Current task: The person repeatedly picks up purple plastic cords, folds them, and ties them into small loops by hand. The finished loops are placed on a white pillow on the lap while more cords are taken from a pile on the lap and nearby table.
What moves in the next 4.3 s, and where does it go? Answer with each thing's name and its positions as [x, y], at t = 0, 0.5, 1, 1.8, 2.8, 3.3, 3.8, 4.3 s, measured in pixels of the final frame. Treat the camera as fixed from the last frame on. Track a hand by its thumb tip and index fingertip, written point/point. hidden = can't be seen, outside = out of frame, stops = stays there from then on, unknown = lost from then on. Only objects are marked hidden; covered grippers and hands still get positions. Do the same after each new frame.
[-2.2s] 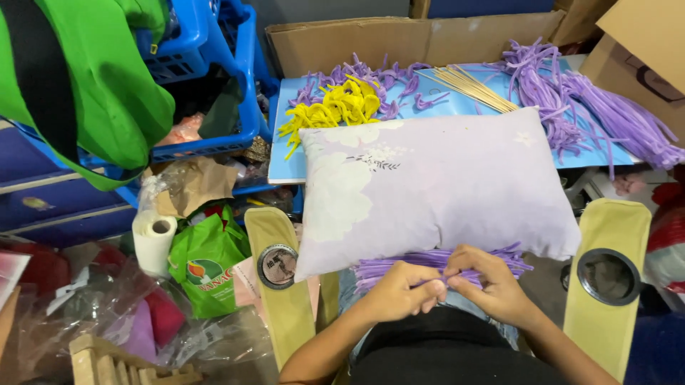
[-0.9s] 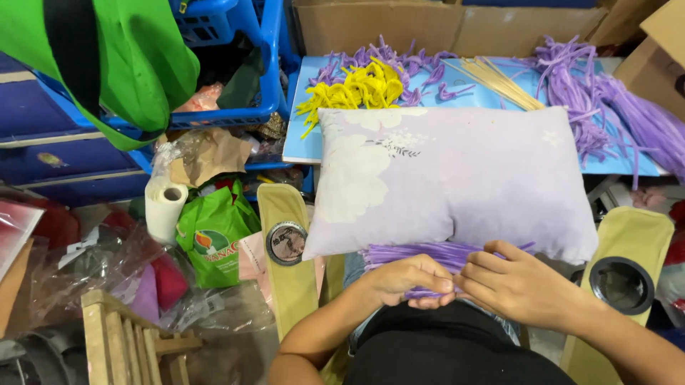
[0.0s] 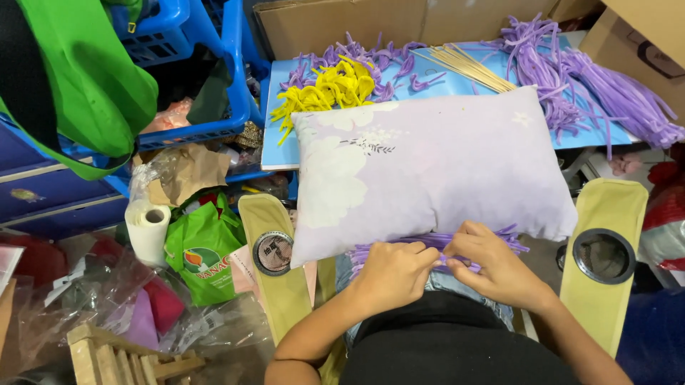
folded purple pipe cleaner loop: [443, 259] [436, 248] [425, 254] [421, 242] [416, 247] [416, 242] [418, 240] [397, 188]
left hand: [431, 264]/[430, 266] [424, 254]/[422, 253] [431, 259]/[426, 277] [423, 246]/[423, 244] [417, 246]/[432, 225] [411, 241]/[434, 231] [417, 243]/[445, 241] [397, 187]/[412, 185]
right hand: [446, 261]/[452, 266] [444, 249]/[440, 244] [435, 254]/[433, 252] [447, 246]/[453, 243] [417, 265]/[425, 288] [427, 262]/[423, 275] [439, 258]/[434, 278] [428, 224]/[418, 230]

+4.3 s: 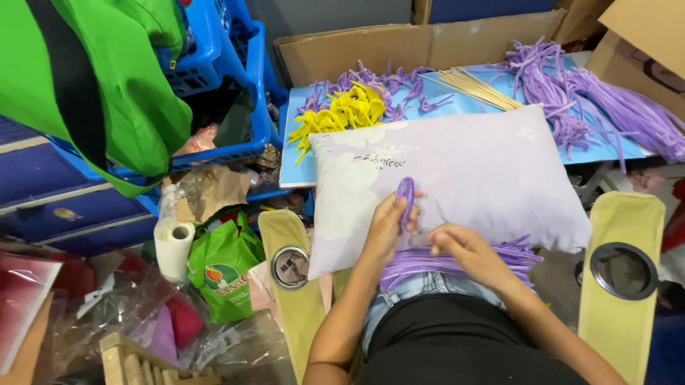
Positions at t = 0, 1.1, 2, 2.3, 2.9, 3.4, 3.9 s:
folded purple pipe cleaner loop: [406, 199] [436, 258] [425, 230] [424, 234] [427, 240] [439, 239] [446, 257]
left hand: [406, 197]/[420, 195] [441, 265]/[435, 277] [437, 234]/[431, 248] [436, 241]/[430, 256] [437, 243]/[426, 260] [435, 245]/[437, 243] [446, 267]/[433, 273]
right hand: [436, 232]/[426, 238] [443, 257]/[450, 272] [436, 237]/[453, 227] [439, 243]/[454, 236] [444, 247]/[452, 240] [447, 239]/[443, 236] [449, 254]/[444, 260]

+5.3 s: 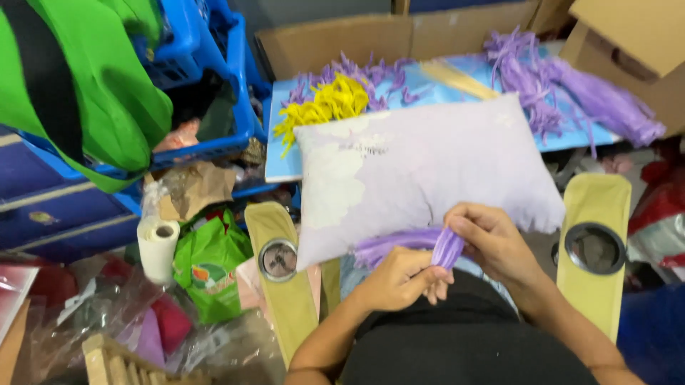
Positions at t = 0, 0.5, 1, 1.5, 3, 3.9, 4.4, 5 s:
folded purple pipe cleaner loop: [447, 248] [453, 250] [435, 239] [436, 249] [424, 235] [429, 245] [424, 251] [430, 249]
left hand: [447, 271]/[450, 282] [448, 268]/[453, 277] [436, 257]/[440, 265] [438, 269]/[449, 270] [415, 243]/[413, 245] [424, 251]/[425, 254] stops
right hand: [451, 222]/[446, 236] [452, 226]/[449, 243] [433, 249]/[425, 216] [440, 271]/[433, 225] [423, 248]/[425, 243] [427, 261]/[437, 259] [424, 262]/[435, 260] [425, 261]/[442, 261]

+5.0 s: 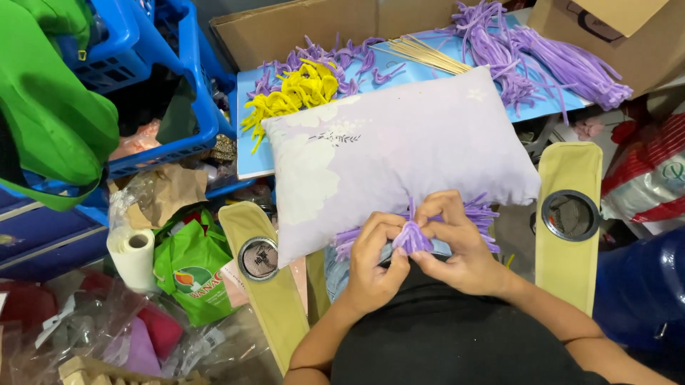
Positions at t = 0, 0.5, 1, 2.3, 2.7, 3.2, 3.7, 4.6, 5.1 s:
folded purple pipe cleaner loop: [411, 237] [410, 235] [404, 229] [405, 231] [401, 234] [380, 230] [384, 223] [407, 264] [412, 261]
left hand: [404, 243]/[405, 244] [411, 240]/[407, 239] [408, 234]/[408, 239] [411, 237]/[410, 241] [406, 240]/[406, 244] [372, 230]/[410, 212] [337, 217]/[404, 195] [415, 268]/[393, 283] [416, 266]/[389, 281]
right hand: [407, 251]/[425, 249] [408, 252]/[420, 248] [410, 244]/[415, 239] [412, 240]/[420, 239] [410, 250]/[417, 244] [400, 237]/[399, 229] [394, 229]/[388, 231] [406, 269]/[419, 273] [409, 263]/[421, 274]

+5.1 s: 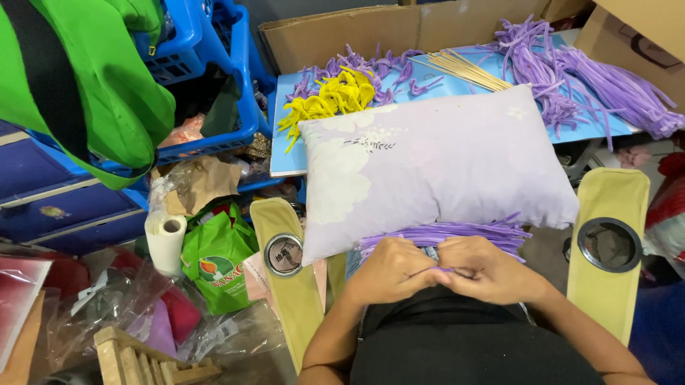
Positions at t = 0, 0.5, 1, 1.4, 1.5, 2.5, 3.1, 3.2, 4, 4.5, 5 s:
folded purple pipe cleaner loop: [443, 271] [443, 262] [589, 171] [418, 66] [392, 49] hidden hidden hidden hidden hidden hidden
small bunch of purple pipe cleaners: hidden hidden hidden hidden hidden [407, 219] [508, 181] [536, 170] [421, 210] [424, 216] [426, 211]
left hand: [446, 276]/[416, 288] [426, 265]/[428, 269] [369, 212]/[373, 226] [369, 219]/[372, 223] [365, 225]/[366, 225] [383, 225]/[378, 219] [429, 242]/[429, 232] [429, 241]/[427, 233] [426, 203]/[447, 199] [422, 203]/[444, 207] [427, 198]/[452, 205]
right hand: [439, 273]/[449, 285] [459, 256]/[452, 267] [568, 190]/[575, 175] [439, 148]/[438, 147] [435, 196]/[431, 195] [409, 222]/[407, 226] [506, 169]/[492, 172] [540, 157]/[526, 156] [427, 220]/[431, 246] [440, 182]/[432, 164] [442, 176]/[428, 170]

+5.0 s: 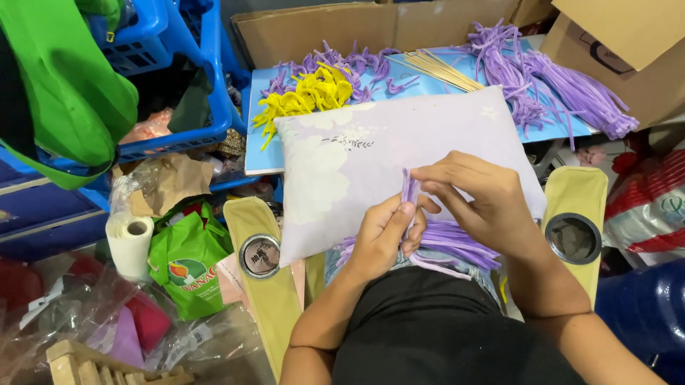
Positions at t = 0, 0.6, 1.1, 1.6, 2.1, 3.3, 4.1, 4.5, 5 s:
small bunch of purple pipe cleaners: [408, 214] [410, 205] [435, 207] [502, 182] hidden [363, 225] [391, 222] [396, 217] [403, 231]
single purple pipe cleaner: hidden hidden hidden [432, 178] [393, 152] [383, 163] stops
left hand: [408, 200]/[433, 207] [411, 189]/[437, 203] [441, 201]/[454, 228] [432, 163]/[449, 176] [352, 146]/[323, 147] [356, 216]/[379, 234] [391, 200]/[407, 231] [396, 199]/[416, 229] [402, 219]/[406, 249]
right hand: [424, 178]/[410, 172] [426, 175]/[406, 162] [446, 193]/[435, 172] [558, 152]/[560, 157] unknown

